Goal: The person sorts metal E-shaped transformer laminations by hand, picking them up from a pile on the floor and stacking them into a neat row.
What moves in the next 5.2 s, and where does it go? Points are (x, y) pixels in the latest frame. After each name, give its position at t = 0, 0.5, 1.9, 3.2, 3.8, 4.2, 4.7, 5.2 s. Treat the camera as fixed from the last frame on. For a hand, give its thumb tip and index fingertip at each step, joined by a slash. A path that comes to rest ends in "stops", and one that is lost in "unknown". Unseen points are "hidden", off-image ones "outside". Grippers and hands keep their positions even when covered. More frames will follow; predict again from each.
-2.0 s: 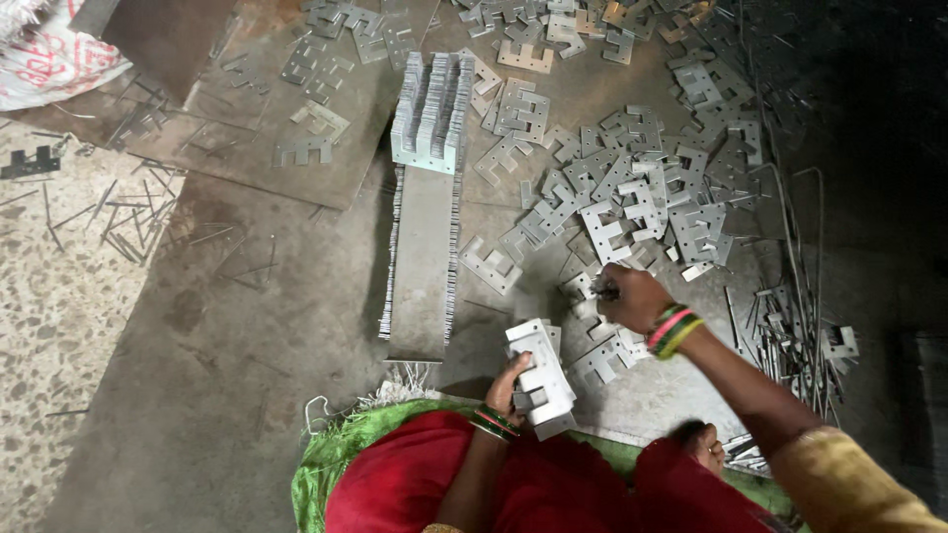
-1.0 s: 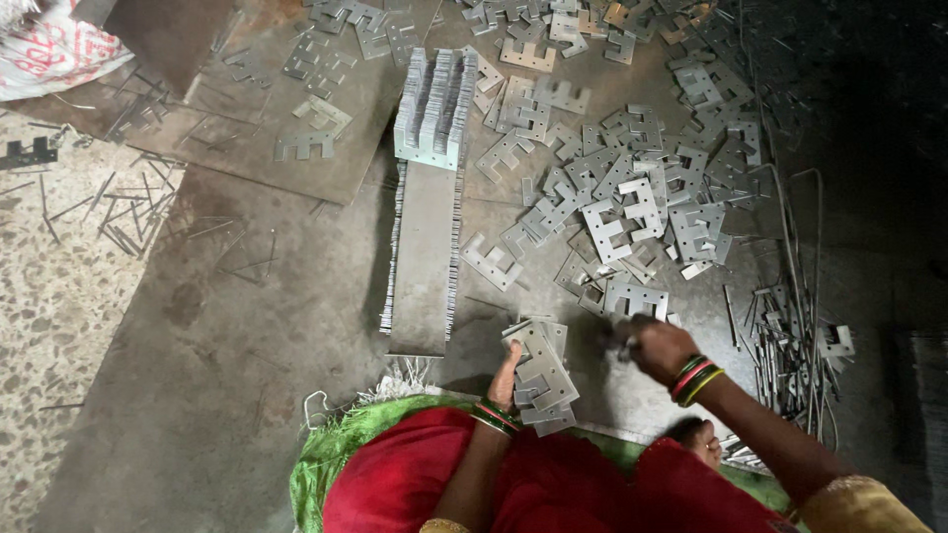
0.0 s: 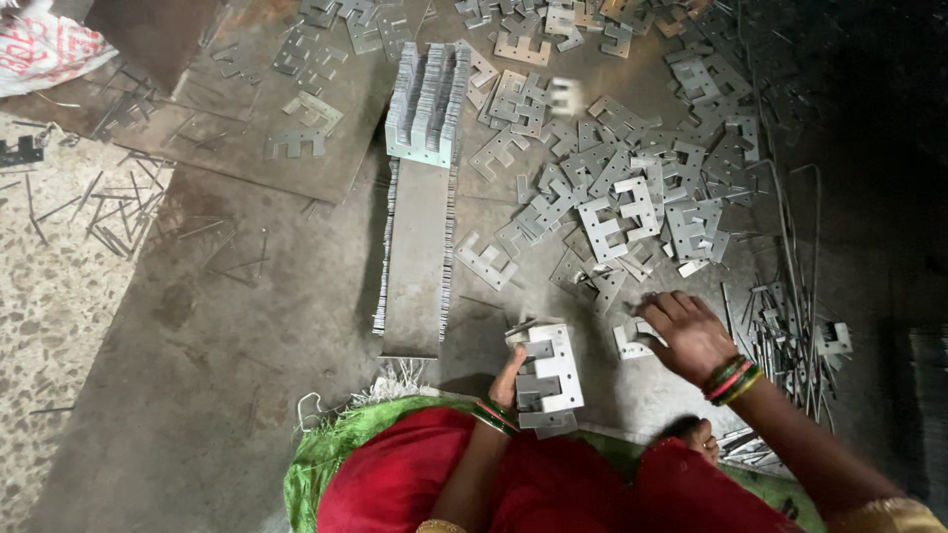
stack of E-shaped laminations: (547, 379) (548, 382) (467, 307) (436, 300) (448, 307) (429, 244) (429, 166) (429, 166)
left hand: (520, 348)/(549, 352) (520, 349)/(546, 348) (442, 345)/(447, 303) (360, 273)/(411, 258) (417, 286)/(420, 288) (415, 286)/(369, 258) (428, 298)/(377, 256) (501, 318)/(486, 288)
right hand: (639, 331)/(639, 310) (655, 359)/(639, 321) (460, 331)/(476, 263) (444, 343)/(473, 260) (456, 336)/(462, 258) (437, 279)/(437, 219) (456, 206)/(473, 142) (545, 251)/(536, 212)

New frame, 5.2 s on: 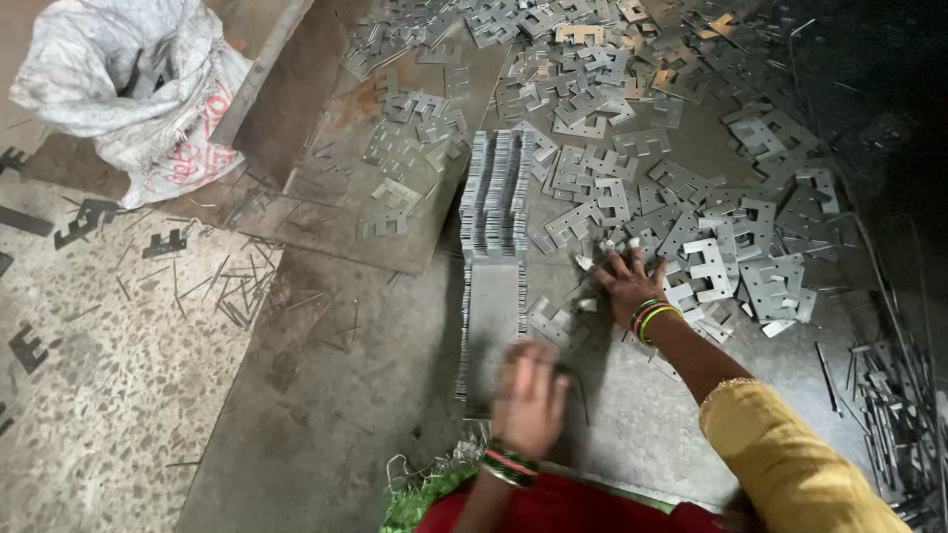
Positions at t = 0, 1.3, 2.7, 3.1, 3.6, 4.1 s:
left hand: (562, 378)/(545, 347) (594, 382)/(597, 370) (608, 399)/(611, 386) (602, 393)/(614, 383) (591, 383)/(608, 374) (577, 385)/(610, 380)
right hand: (606, 305)/(594, 267) (717, 311)/(693, 271) (746, 342)/(752, 340) (699, 380)/(699, 343) (715, 435)/(690, 403) (717, 351)/(739, 331)

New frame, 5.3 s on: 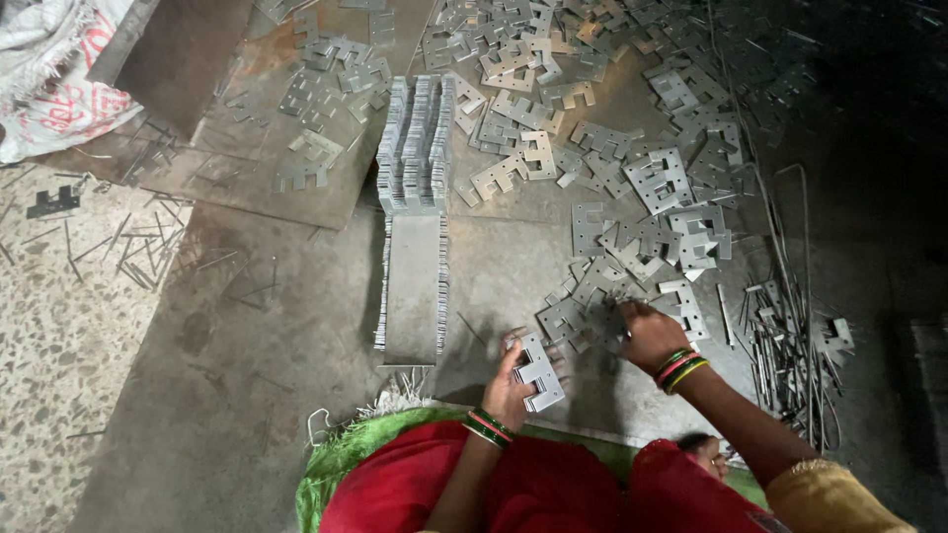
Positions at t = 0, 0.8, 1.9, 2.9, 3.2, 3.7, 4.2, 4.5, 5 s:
left hand: (516, 344)/(540, 344) (506, 342)/(526, 330) (513, 353)/(523, 340) (495, 348)/(534, 350) (495, 347)/(531, 350) (487, 348)/(527, 345) (477, 346)/(525, 342) (483, 345)/(524, 344) (475, 342)/(524, 346)
right hand: (626, 335)/(629, 310) (645, 319)/(620, 309) (621, 346)/(637, 319) (624, 318)/(608, 300) (612, 314)/(594, 290) (580, 349)/(559, 319) (595, 343)/(569, 317) (597, 344)/(570, 310) (579, 360)/(562, 325)

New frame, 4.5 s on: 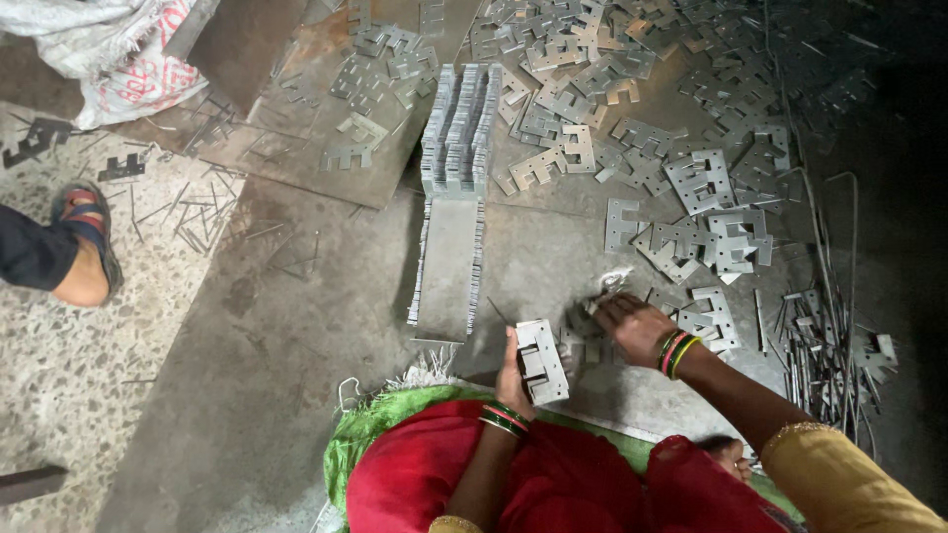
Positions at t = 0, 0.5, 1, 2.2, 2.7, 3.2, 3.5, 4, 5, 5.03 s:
stack of E-shaped laminations: (541, 361) (540, 357) (555, 356) (555, 365) (557, 365) (558, 365) (552, 367) (567, 371) stops
left hand: (506, 330)/(547, 332) (499, 326)/(546, 334) (498, 328)/(547, 327) (517, 329)/(566, 336) (519, 325)/(573, 337) (528, 330)/(569, 339) (503, 330)/(551, 331) (558, 345)/(563, 342) (541, 340)/(564, 343) (545, 341)/(566, 343)
right hand: (619, 338)/(595, 302) (601, 352)/(585, 315) (630, 325)/(618, 301) (637, 322)/(647, 297) (680, 334)/(695, 322) (643, 337)/(650, 327) (683, 317)/(704, 308) (721, 314)/(730, 295) (644, 343)/(645, 313) (646, 346)/(642, 314)

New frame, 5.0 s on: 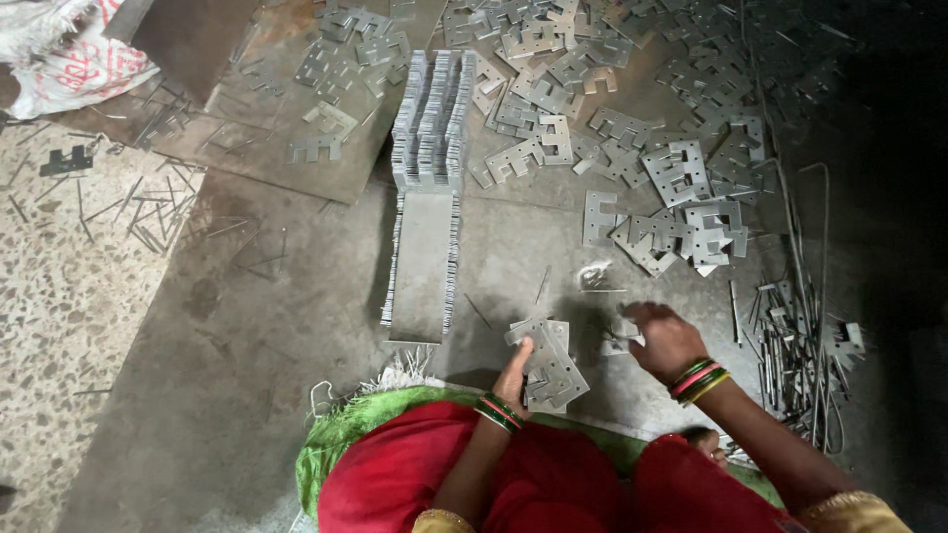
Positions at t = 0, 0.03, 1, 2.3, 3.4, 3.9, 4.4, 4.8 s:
stack of E-shaped laminations: (547, 366) (547, 365) (533, 371) (506, 374) hidden hidden (571, 353) (481, 244)
left hand: (526, 338)/(549, 340) (529, 339)/(550, 340) (525, 355)/(541, 352) (503, 366)/(505, 356) (506, 373)/(498, 351) (510, 372)/(498, 345) (560, 368)/(551, 338) (498, 271)/(469, 226)
right hand: (628, 339)/(628, 309) (630, 342)/(625, 310) (632, 329)/(617, 312) (596, 389)/(569, 355) unknown

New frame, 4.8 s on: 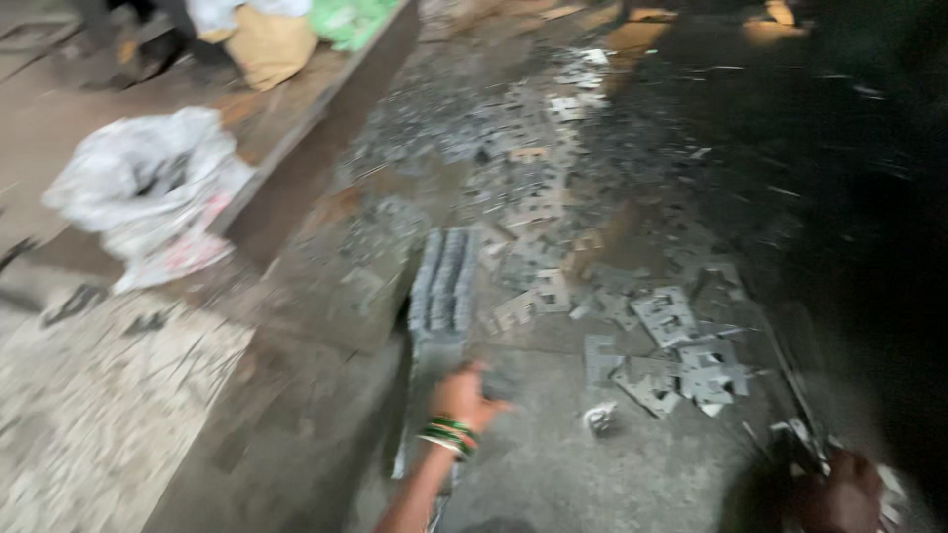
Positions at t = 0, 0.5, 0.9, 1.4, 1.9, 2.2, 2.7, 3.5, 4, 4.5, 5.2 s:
stack of E-shaped laminations: (492, 385) (452, 337) (444, 331) (454, 338) stops
long hooked metal rod: (833, 404) (833, 404) (789, 317) (731, 278) (735, 369) (736, 400) (626, 286) (581, 233) (707, 398) (562, 295) (746, 403)
left hand: (507, 410)/(480, 369) (452, 358)/(440, 312) (484, 378)/(458, 317) (501, 400)/(464, 348) (572, 497)/(543, 450) (575, 502)/(548, 450) (581, 502)/(553, 455) (580, 488)/(564, 462) (577, 505)/(566, 473) (565, 510)/(559, 476) (568, 486)/(556, 456)
right hand: (794, 463)/(834, 437) (839, 466)/(870, 464) (808, 409)/(831, 377) (735, 325)/(737, 320) (758, 435)/(766, 411) (757, 486)/(769, 447) (630, 354)/(652, 316) (619, 307)/(617, 290) (731, 452)/(742, 428) (617, 350)/(615, 332) (791, 466)/(803, 456)

